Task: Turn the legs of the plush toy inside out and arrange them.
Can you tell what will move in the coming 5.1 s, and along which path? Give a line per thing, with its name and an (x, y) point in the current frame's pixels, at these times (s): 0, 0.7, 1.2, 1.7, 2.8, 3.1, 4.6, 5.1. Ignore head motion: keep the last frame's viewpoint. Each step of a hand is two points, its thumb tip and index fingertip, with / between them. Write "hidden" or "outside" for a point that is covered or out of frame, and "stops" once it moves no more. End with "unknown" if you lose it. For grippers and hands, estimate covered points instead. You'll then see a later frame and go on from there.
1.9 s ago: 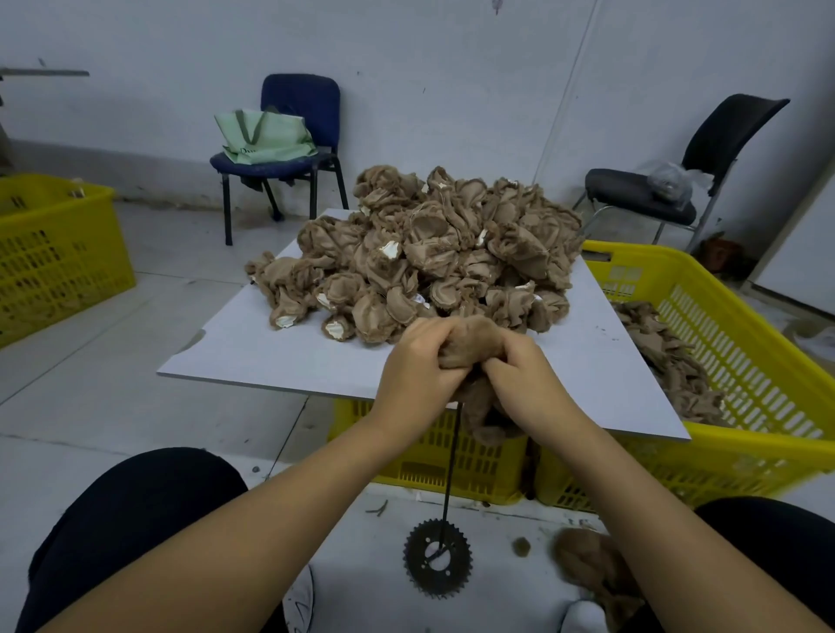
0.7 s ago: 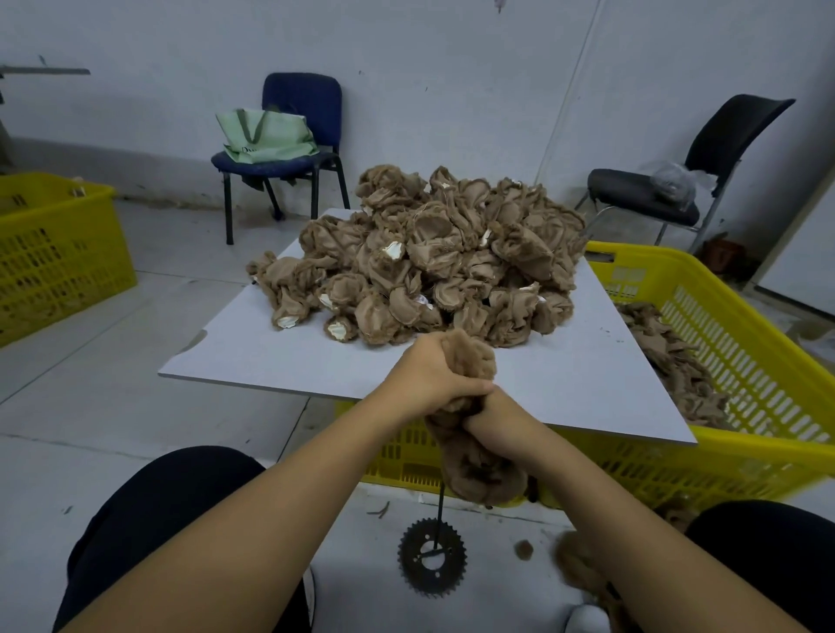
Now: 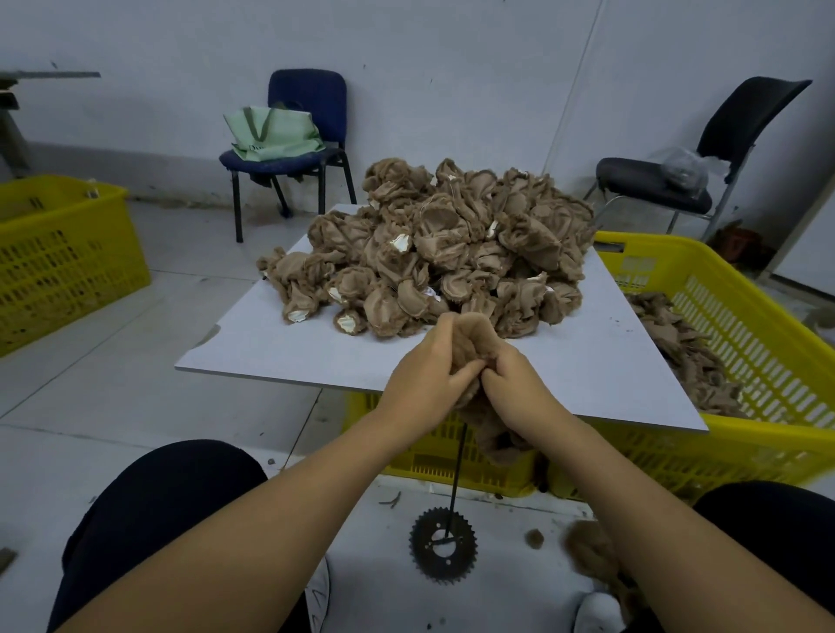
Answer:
brown plush toy skin: (478, 372) (476, 383) (469, 382) (476, 368) (463, 403) (477, 409) (470, 420) (468, 414)
left hand: (480, 357)/(469, 337) (503, 345)/(463, 373) (491, 363)/(454, 407) (467, 352)/(473, 327) (491, 369)/(482, 378) (510, 323)/(479, 338) (461, 348)/(473, 340) (463, 334)/(462, 350)
right hand: (486, 373)/(457, 350) (468, 373)/(458, 377) (461, 392)/(452, 399) (452, 379)/(450, 393) (460, 414)/(457, 414) (464, 380)/(448, 352) (472, 338)/(460, 354) (483, 348)/(470, 364)

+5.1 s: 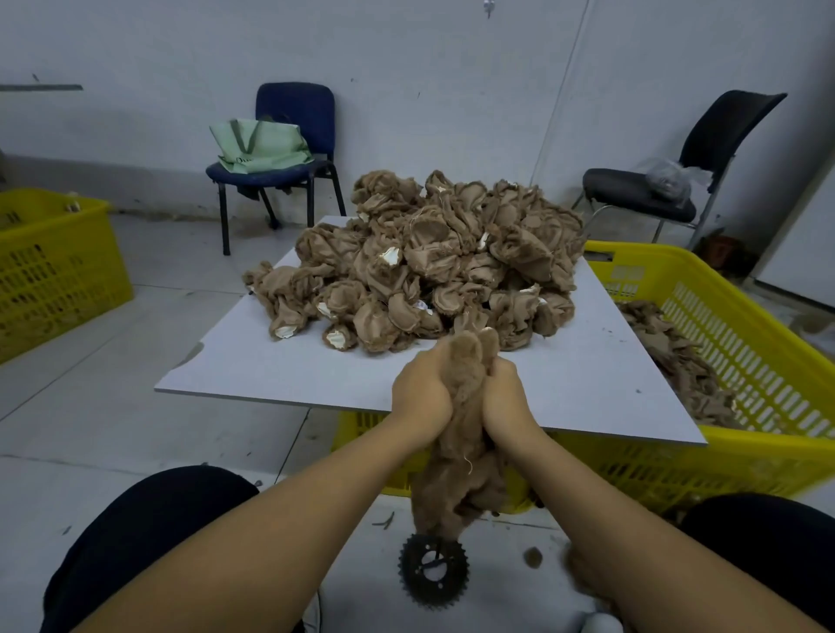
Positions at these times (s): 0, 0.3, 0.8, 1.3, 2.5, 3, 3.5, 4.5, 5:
brown plush toy skin: (463, 433) (460, 441) (458, 432) (454, 439) (464, 432) (423, 381) (440, 374) (446, 389) (441, 364)
left hand: (456, 351)/(456, 367) (448, 369)/(447, 389) (449, 364)/(447, 377) (423, 305)/(442, 347) (425, 354)/(446, 360) (351, 324)/(370, 322) (438, 337)/(435, 329) (449, 330)/(437, 343) (406, 285)/(414, 306)
right hand: (477, 364)/(464, 380) (472, 375)/(462, 389) (459, 363)/(457, 377) (455, 355)/(445, 373) (462, 354)/(460, 373) (399, 335)/(406, 331) (430, 400)/(435, 363) (448, 369)/(436, 352) (439, 335)/(430, 315)

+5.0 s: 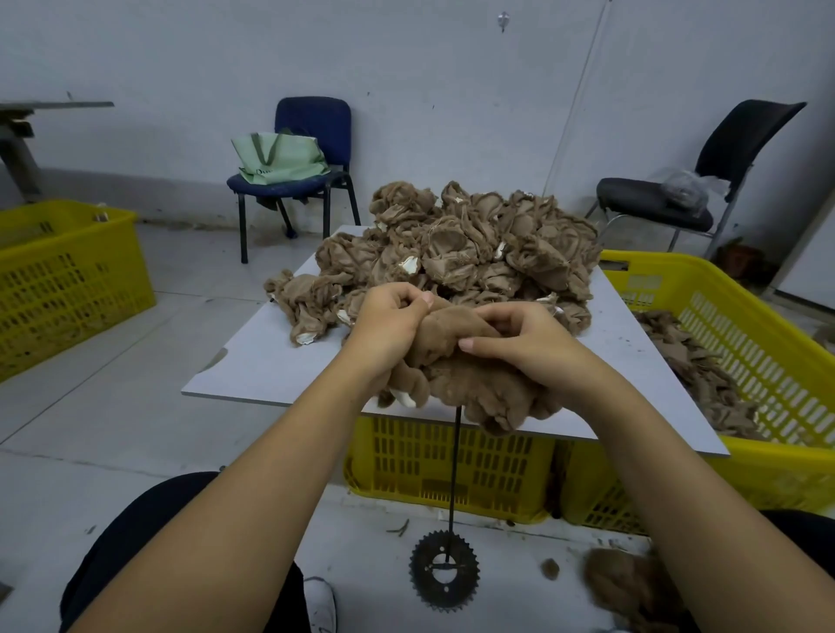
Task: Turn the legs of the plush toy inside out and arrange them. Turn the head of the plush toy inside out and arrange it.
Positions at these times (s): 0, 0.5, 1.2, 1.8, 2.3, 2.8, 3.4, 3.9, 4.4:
brown plush toy skin: (462, 371) (466, 370) (466, 382) (467, 386) (469, 388) (479, 381) (485, 381) (477, 388) (482, 370)
left hand: (427, 293)/(435, 313) (462, 311)/(457, 314) (448, 310)/(427, 344) (449, 316)/(426, 348) (454, 335)/(447, 369) (457, 317)/(459, 348) (461, 312)/(453, 352) (456, 319)/(457, 367) (466, 293)/(471, 327)
right hand: (461, 342)/(452, 322) (460, 332)/(453, 310) (470, 332)/(453, 324) (464, 324)/(461, 332) (462, 323)/(459, 348) (478, 308)/(457, 334) (468, 331)/(462, 345) (462, 339)/(456, 361) (460, 310)/(458, 332)

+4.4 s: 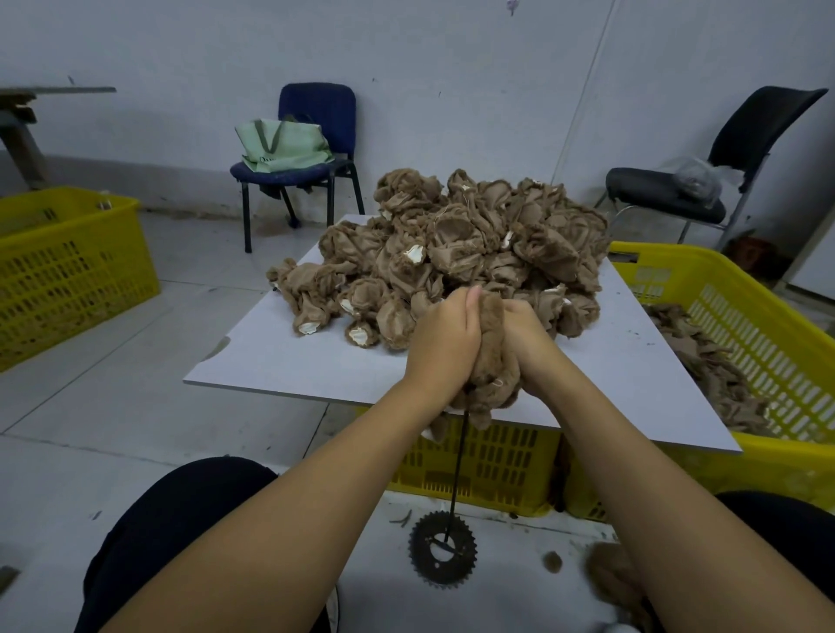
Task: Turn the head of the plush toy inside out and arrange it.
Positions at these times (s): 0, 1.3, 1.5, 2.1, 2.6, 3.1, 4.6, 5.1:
brown plush toy skin: (489, 363) (489, 389) (495, 382) (475, 383) (478, 374) (477, 360) (467, 379) (478, 393)
left hand: (473, 283)/(479, 319) (465, 316)/(478, 356) (474, 294)/(473, 344) (457, 302)/(471, 345) (491, 329)/(472, 337) (489, 320)/(496, 307) (472, 344)/(484, 337) (478, 328)/(491, 343)
right hand: (467, 300)/(465, 324) (470, 325)/(473, 351) (475, 326)/(467, 338) (470, 333)/(467, 352) (479, 299)/(471, 343) (494, 309)/(515, 315) (488, 335)/(483, 341) (501, 339)/(502, 342)

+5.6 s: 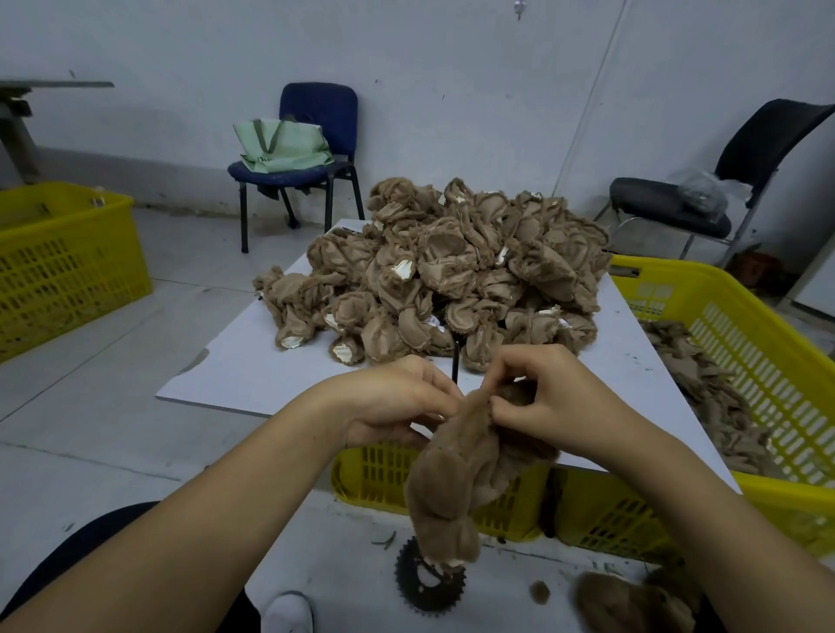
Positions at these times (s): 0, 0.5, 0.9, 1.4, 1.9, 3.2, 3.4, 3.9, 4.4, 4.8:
brown plush toy skin: (467, 459) (466, 429) (463, 410) (450, 399) (445, 385) (446, 391) (443, 395) (444, 394) (450, 417) (449, 419)
left hand: (462, 423)/(476, 426) (471, 393)/(479, 405) (468, 343)/(471, 366) (460, 360)/(462, 368) (445, 343)/(456, 343) (446, 344)/(457, 345) (472, 328)/(458, 340) (446, 360)/(444, 333) (441, 374)/(456, 338) (452, 382)/(469, 347)
right hand: (489, 403)/(485, 400) (494, 367)/(491, 365) (506, 345)/(500, 341) (491, 341)/(478, 337) (475, 327)/(465, 331) (450, 338)/(438, 356) (455, 320)/(454, 366) (440, 358)/(456, 362) (454, 383)/(458, 413) (461, 378)/(466, 404)

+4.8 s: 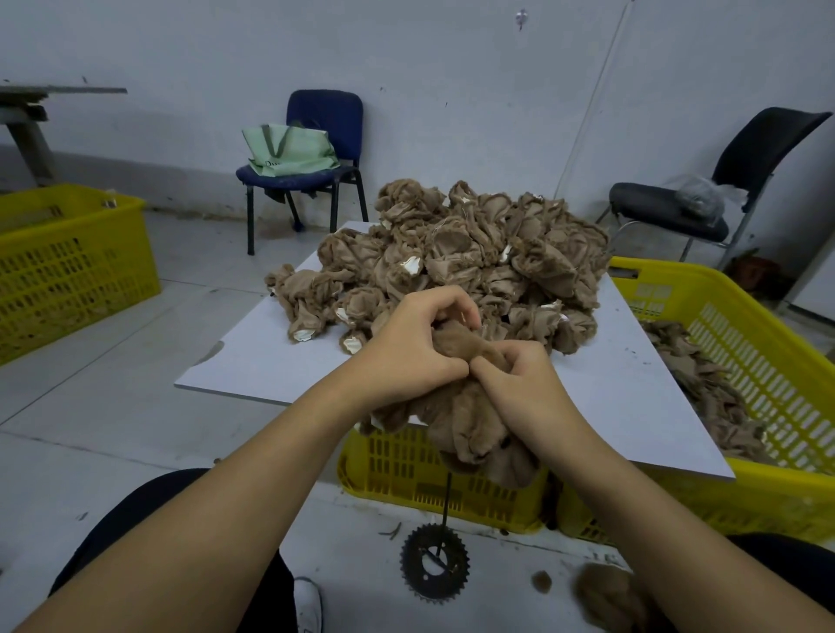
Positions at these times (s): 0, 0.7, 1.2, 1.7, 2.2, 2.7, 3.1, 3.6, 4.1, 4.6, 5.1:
brown plush toy skin: (459, 397) (477, 398) (464, 393) (469, 401) (468, 396) (473, 398) (482, 421) (479, 409) (411, 373) (416, 359) (489, 352)
metal rod with gear base: (444, 521) (444, 521) (444, 521) (444, 521) (444, 521) (444, 521) (444, 521) (444, 521) (444, 521) (439, 514) (446, 538)
left hand: (462, 361)/(478, 329) (464, 352)/(483, 324) (436, 351)/(468, 339) (461, 367)/(457, 357) (446, 366)/(453, 355) (436, 369)/(441, 345) (463, 366)/(456, 349) (447, 344)/(450, 353) (389, 343)/(421, 304) (395, 341)/(429, 303) (446, 355)/(483, 352)
right hand: (470, 360)/(475, 385) (474, 371)/(460, 364) (478, 355)/(434, 350) (480, 369)/(479, 377) (474, 366)/(466, 363) (474, 381)/(486, 374) (463, 369)/(442, 382) (489, 350)/(469, 355) (474, 356)/(486, 345) (431, 394)/(433, 419) (439, 398)/(437, 412)

